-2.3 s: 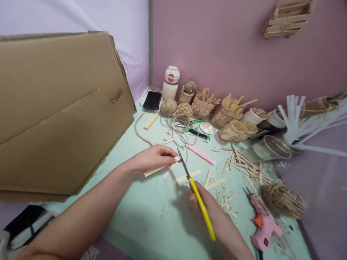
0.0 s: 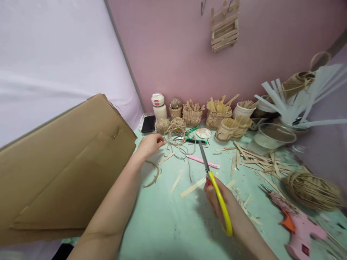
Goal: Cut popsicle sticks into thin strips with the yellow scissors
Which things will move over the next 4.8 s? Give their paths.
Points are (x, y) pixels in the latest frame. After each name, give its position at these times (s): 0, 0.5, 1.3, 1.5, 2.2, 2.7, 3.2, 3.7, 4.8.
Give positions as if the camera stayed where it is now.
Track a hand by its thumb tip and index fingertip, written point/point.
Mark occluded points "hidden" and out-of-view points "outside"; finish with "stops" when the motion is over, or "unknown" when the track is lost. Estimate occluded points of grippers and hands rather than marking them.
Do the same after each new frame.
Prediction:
yellow-handled scissors: (213, 181) (228, 177) (218, 178) (215, 182) (208, 186) (209, 186) (209, 187) (210, 188) (209, 190)
wooden popsicle stick: (177, 181) (177, 182) (181, 167) (184, 162) (189, 176) (190, 177) (192, 178) (190, 179) (182, 177)
left hand: (165, 144)/(164, 144) (182, 174)/(179, 175) (189, 164)/(191, 158) (193, 159)/(192, 152) (197, 168)/(197, 161) (196, 171)/(197, 163) (198, 172)/(197, 163) (198, 172)/(197, 164) (193, 172)/(195, 164)
right hand: (206, 182)/(208, 193) (219, 177)/(215, 186) (211, 179)/(211, 190) (206, 182)/(207, 192) (200, 187)/(202, 198) (201, 189)/(202, 200) (201, 189)/(199, 197) (201, 190)/(200, 199) (201, 194)/(203, 205)

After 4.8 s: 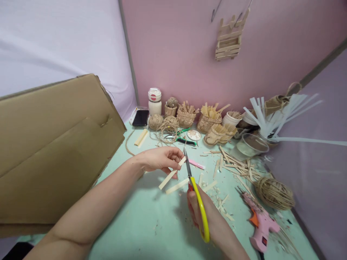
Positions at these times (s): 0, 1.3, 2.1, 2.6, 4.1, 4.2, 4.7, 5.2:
yellow-handled scissors: (195, 188) (194, 191) (191, 194) (189, 197) (194, 186) (194, 187) (194, 187) (239, 181)
wooden popsicle stick: (172, 173) (164, 166) (157, 163) (155, 163) (137, 140) (138, 138) (141, 137) hidden
left hand: (184, 169)/(185, 162) (174, 166)/(180, 165) (167, 164)/(171, 164) (162, 166)/(164, 165) (144, 139)/(144, 137) (140, 137)/(140, 136) (144, 131)/(144, 131) (184, 179)/(181, 177)
right hand: (188, 191)/(187, 202) (186, 194)/(189, 206) (184, 198)/(190, 209) (182, 203)/(189, 212) (186, 189)/(192, 200) (185, 190)/(192, 200) (187, 189)/(194, 198) (243, 184)/(220, 186)

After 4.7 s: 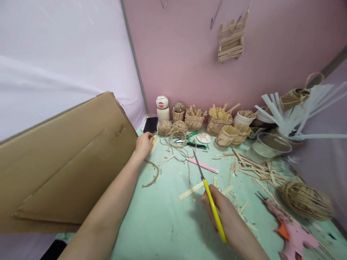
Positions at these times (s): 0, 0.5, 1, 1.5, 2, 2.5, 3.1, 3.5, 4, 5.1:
yellow-handled scissors: (208, 191) (255, 184) (255, 183) (244, 180) (214, 187) (209, 190) (209, 190) (210, 190) (210, 191) (209, 194)
wooden popsicle stick: (192, 190) (196, 186) (195, 189) (189, 175) (186, 169) (189, 177) (190, 180) (190, 181) (188, 181) (180, 178)
left hand: (154, 137)/(155, 137) (197, 183)/(194, 180) (195, 188)/(192, 189) (193, 173)/(198, 168) (191, 166)/(193, 158) (195, 173)/(198, 164) (197, 176)/(199, 167) (197, 177)/(199, 167) (194, 177)/(198, 166) (186, 176)/(194, 168)
right hand: (200, 193)/(208, 203) (259, 187)/(234, 189) (256, 181)/(237, 190) (245, 182)/(227, 188) (204, 191)/(204, 198) (201, 195)/(202, 200) (201, 194)/(201, 203) (202, 194)/(204, 203) (203, 193)/(203, 204) (201, 196)/(206, 211)

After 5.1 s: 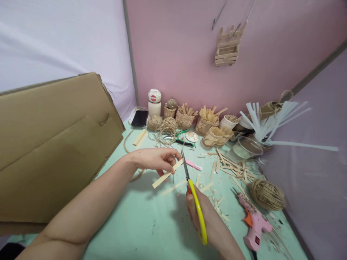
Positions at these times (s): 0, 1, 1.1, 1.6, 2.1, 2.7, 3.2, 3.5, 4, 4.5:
yellow-handled scissors: (193, 190) (192, 191) (191, 192) (189, 195) (194, 191) (197, 185) (197, 184) (196, 186) stops
wooden popsicle stick: (168, 174) (162, 165) (161, 163) (156, 162) (157, 159) (165, 151) (177, 164) (180, 171) (182, 174) (183, 177)
left hand: (174, 173)/(182, 164) (168, 168)/(177, 167) (166, 165)/(173, 166) (162, 165)/(166, 164) (163, 162)/(166, 159) (176, 150)/(174, 152) (185, 156)/(184, 157) (187, 162)/(187, 160) (188, 166)/(189, 162) (188, 167)/(187, 163)
right hand: (186, 191)/(188, 206) (186, 194)/(187, 206) (186, 196)/(186, 206) (184, 203)/(187, 210) (185, 194)/(191, 205) (188, 187)/(193, 198) (190, 186)/(191, 195) (188, 188)/(189, 196) (187, 189)/(188, 199) (187, 189)/(187, 199)

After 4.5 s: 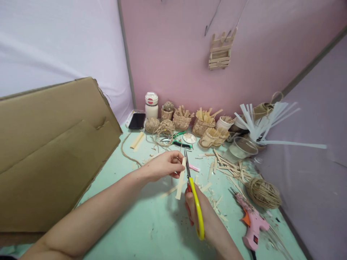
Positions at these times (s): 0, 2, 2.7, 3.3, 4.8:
yellow-handled scissors: (193, 188) (191, 191) (189, 195) (193, 189) (224, 181)
wooden popsicle stick: (181, 179) (166, 176) (159, 170) (147, 148) hidden
left hand: (186, 169)/(185, 165) (176, 169)/(180, 167) (167, 169)/(175, 170) (153, 142)/(153, 141) (179, 185)/(178, 185)
right hand: (185, 191)/(186, 201) (185, 196)/(186, 208) (184, 199)/(186, 209) (185, 192)/(189, 203) (224, 185)/(208, 186)

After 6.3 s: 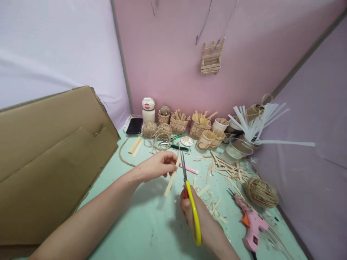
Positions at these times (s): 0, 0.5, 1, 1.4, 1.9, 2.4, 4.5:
yellow-handled scissors: (190, 192) (190, 191) (190, 191) (190, 191) (190, 192) (190, 193) (187, 199)
wooden popsicle stick: (172, 177) (176, 182) (177, 184) (178, 184) (174, 183) (172, 183) (150, 170)
left hand: (177, 170)/(180, 167) (179, 173)/(181, 172) (181, 174)/(181, 172) (182, 175)/(181, 172) (180, 175)/(180, 171) (179, 175)/(180, 171) (163, 170)/(163, 173)
right hand: (180, 193)/(182, 202) (182, 196)/(181, 203) (184, 196)/(183, 204) (184, 195)/(184, 205) (183, 196)/(182, 205) (183, 197)/(183, 208) (184, 203)/(184, 216)

